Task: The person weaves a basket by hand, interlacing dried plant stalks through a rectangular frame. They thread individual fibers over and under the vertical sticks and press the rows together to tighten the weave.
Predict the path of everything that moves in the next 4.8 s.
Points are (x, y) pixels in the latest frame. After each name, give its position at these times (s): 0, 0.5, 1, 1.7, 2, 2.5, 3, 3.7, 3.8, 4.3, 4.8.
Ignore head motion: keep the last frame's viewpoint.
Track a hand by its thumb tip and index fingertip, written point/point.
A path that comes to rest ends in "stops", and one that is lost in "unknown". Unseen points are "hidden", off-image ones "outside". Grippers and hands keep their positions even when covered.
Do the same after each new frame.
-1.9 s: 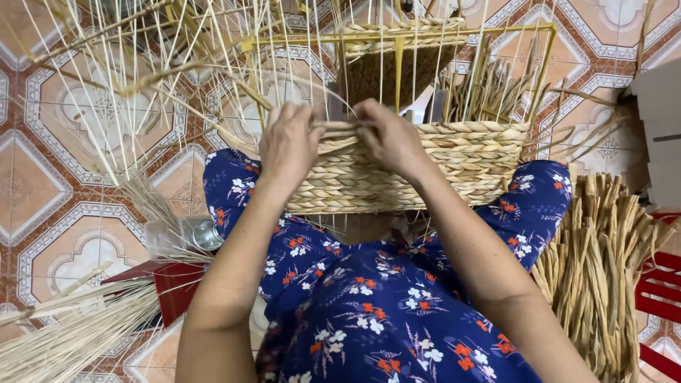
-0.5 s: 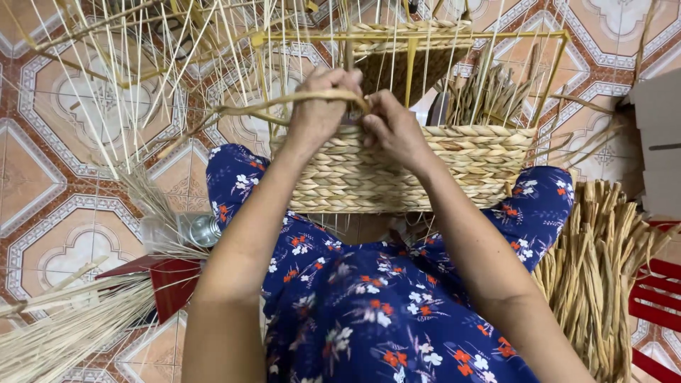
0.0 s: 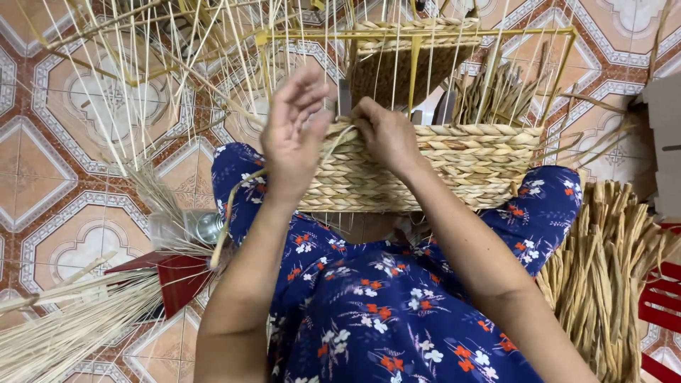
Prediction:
dried weaving stalk: (243, 183) (241, 184) (279, 192) (318, 151) (313, 153) (207, 179) (278, 64) (216, 99) (204, 110) (271, 142) (270, 140)
dried weaving stalk: (234, 106) (208, 139) (198, 142) (251, 34) (209, 155) (203, 152) (222, 111) (210, 167) (207, 171) (261, 152) (261, 149)
left hand: (317, 111)/(299, 68) (340, 136)/(332, 116) (320, 136)/(316, 123) (294, 77)/(319, 72) (299, 136)/(292, 129) (308, 148)/(296, 134) (315, 116)/(321, 104) (303, 136)/(282, 113) (295, 140)/(277, 134) (230, 157)/(220, 149) (233, 136)/(226, 121)
right hand: (355, 121)/(357, 117) (359, 115)/(363, 113) (337, 131)/(338, 123) (344, 119)/(343, 120) (339, 118)/(341, 116) (331, 130)/(327, 116) (331, 122)/(335, 114) (322, 126)/(320, 122) (327, 121)/(326, 116) (592, 218)/(587, 220) (572, 260)/(574, 259)

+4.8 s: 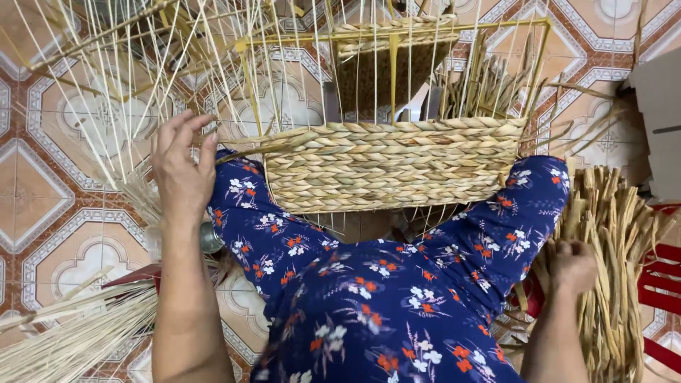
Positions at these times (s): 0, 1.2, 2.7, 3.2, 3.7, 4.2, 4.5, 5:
dried weaving stalk: (255, 139) (224, 138) (206, 136) (210, 139) (257, 140) (204, 129) hidden hidden
dried weaving stalk: (250, 151) (250, 151) (197, 160) (230, 176) (268, 121) (265, 60) (199, 121) hidden
long pale dried stalk: (583, 229) hidden (177, 189) (204, 169) (253, 147) (202, 169) (177, 200) (161, 169)
right hand: (564, 246)/(566, 246) (359, 160)/(354, 152) (308, 111)/(313, 108) (309, 108)/(313, 105) (288, 131)/(290, 129) (305, 115)/(305, 109) (296, 125)/(293, 122) (297, 105)/(294, 104)

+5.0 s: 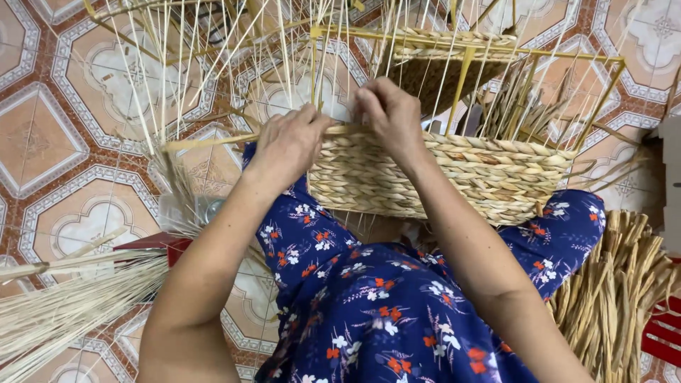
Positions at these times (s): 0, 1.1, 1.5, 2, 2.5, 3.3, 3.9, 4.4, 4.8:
dried weaving stalk: hidden (246, 112) (271, 97) (305, 77) (341, 55) (319, 72) (255, 120) (270, 75) (293, 89)
long pale dried stalk: (213, 141) (169, 77) (165, 126) (141, 127) (155, 136) (184, 155) (176, 187) (210, 148) (192, 110)
left hand: (318, 135)/(324, 124) (301, 82)/(303, 74) (285, 131)/(273, 127) (304, 135)/(296, 119) (322, 111)/(313, 94) (314, 101)/(319, 96) (273, 144)/(278, 141) (301, 133)/(302, 128) (305, 117)/(299, 113)
right hand: (356, 101)/(353, 100) (333, 117)/(328, 115) (331, 108)/(333, 108) (317, 135)/(318, 117) (336, 105)/(345, 97) (322, 111)/(318, 110) (296, 127)/(285, 107) (298, 110)/(304, 109) (309, 125)/(308, 121)

